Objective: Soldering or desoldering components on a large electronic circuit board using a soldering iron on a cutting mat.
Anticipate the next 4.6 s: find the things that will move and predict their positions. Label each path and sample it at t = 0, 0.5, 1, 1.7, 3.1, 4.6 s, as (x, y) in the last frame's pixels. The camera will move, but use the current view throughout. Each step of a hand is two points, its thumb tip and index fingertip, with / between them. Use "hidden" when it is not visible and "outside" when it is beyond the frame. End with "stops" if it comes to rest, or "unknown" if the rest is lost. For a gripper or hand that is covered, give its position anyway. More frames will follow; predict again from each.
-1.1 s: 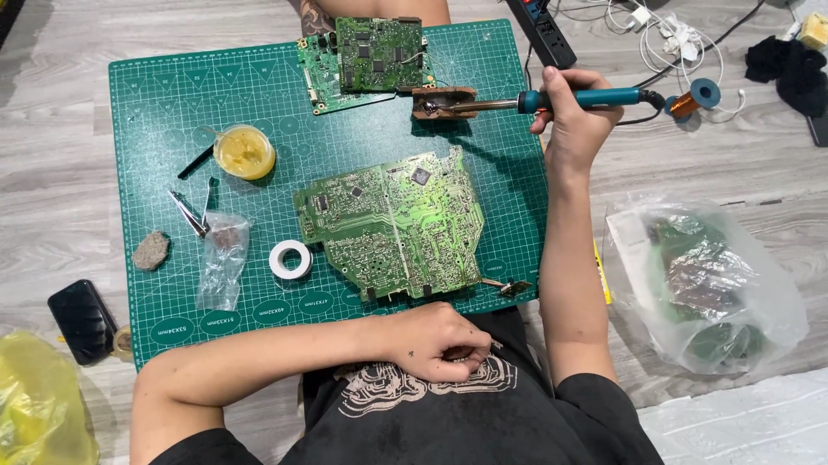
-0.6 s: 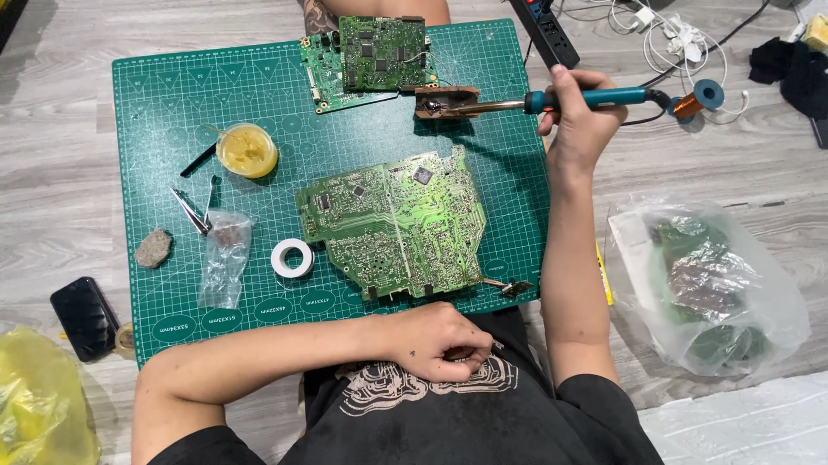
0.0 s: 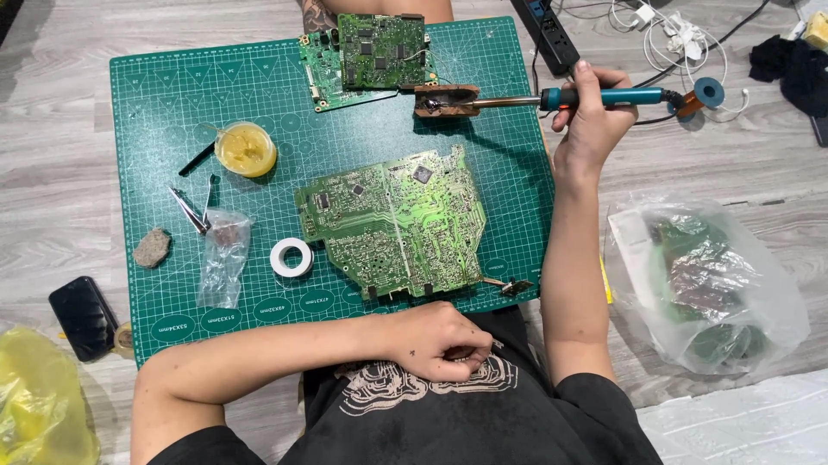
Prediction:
right hand: (586, 65)/(588, 75) (599, 71)/(602, 73) (601, 82)/(609, 75) (598, 86)/(606, 72) (600, 89)/(609, 68) (594, 85)/(601, 74)

